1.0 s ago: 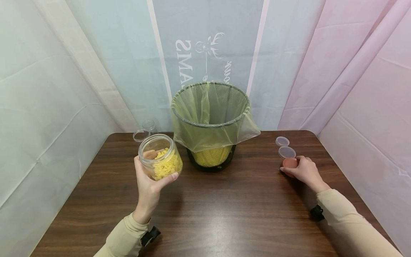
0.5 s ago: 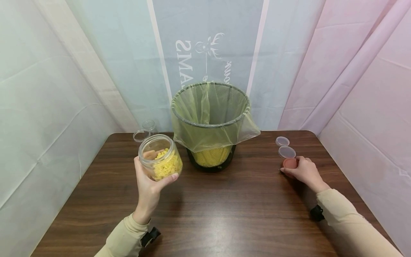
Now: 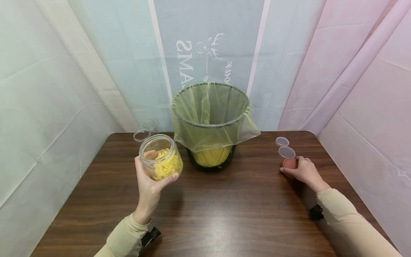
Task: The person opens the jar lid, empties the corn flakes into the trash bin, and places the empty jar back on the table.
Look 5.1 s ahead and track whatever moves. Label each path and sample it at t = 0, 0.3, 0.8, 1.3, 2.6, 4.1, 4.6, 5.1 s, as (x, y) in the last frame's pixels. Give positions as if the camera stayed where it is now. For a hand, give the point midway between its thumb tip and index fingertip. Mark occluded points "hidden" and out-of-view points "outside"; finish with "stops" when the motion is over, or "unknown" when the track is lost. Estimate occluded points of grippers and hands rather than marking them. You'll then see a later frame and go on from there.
clear plastic jar: (161, 157) (161, 155) (165, 148) (166, 137) (165, 111) (183, 96) stops
left hand: (167, 165) (166, 163) (170, 155) (171, 144) (169, 117) (182, 98) (179, 95) (177, 89)
right hand: (294, 164) (299, 158) (295, 145) (283, 132) (251, 107) stops

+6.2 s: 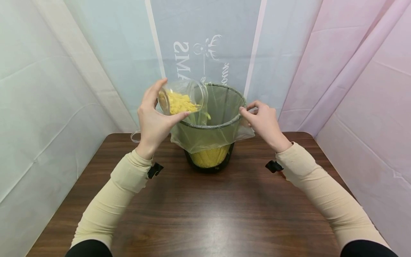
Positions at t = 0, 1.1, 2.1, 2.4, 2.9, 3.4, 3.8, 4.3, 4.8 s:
left hand: (180, 95) (178, 94) (176, 92) (176, 90) (176, 88) (176, 88) (177, 87) (178, 86) (179, 85)

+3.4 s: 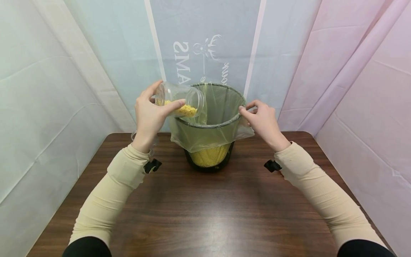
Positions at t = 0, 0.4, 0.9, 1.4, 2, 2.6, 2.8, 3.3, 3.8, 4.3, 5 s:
left hand: (175, 88) (176, 87) (177, 86) (179, 85) (182, 88) (183, 87) (184, 88) (187, 89) stops

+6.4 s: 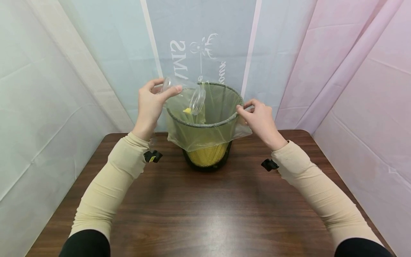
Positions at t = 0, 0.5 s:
left hand: (177, 81) (188, 84)

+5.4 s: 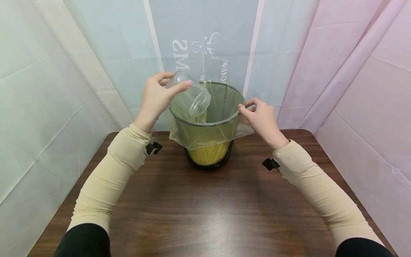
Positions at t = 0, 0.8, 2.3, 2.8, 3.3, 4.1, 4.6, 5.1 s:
clear plastic jar: (189, 94) (186, 92) (176, 88) (167, 93) (157, 91) (145, 105) (144, 110) (149, 117)
left hand: (186, 77) (181, 78) (165, 78) (154, 90) (145, 98) (146, 111) (145, 117) (154, 119)
right hand: (245, 106) (245, 106) (253, 99) (258, 104) (259, 107) (261, 118) (262, 123) (262, 128)

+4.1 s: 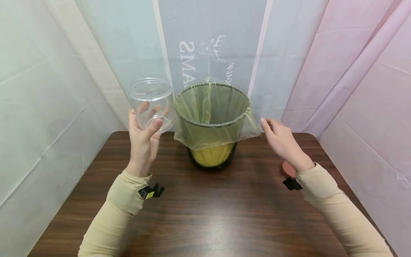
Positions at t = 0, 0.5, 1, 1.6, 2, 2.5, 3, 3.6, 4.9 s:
clear plastic jar: (153, 106) (152, 111) (156, 117) (160, 128) (160, 134) (161, 141) (160, 147) (153, 151) (141, 154)
left hand: (154, 111) (153, 117) (161, 119) (164, 132) (165, 135) (165, 142) (164, 149) (157, 153) (143, 157)
right hand: (266, 121) (266, 126) (266, 131) (265, 139) (263, 144) (263, 151) (262, 155) (265, 156) (275, 167)

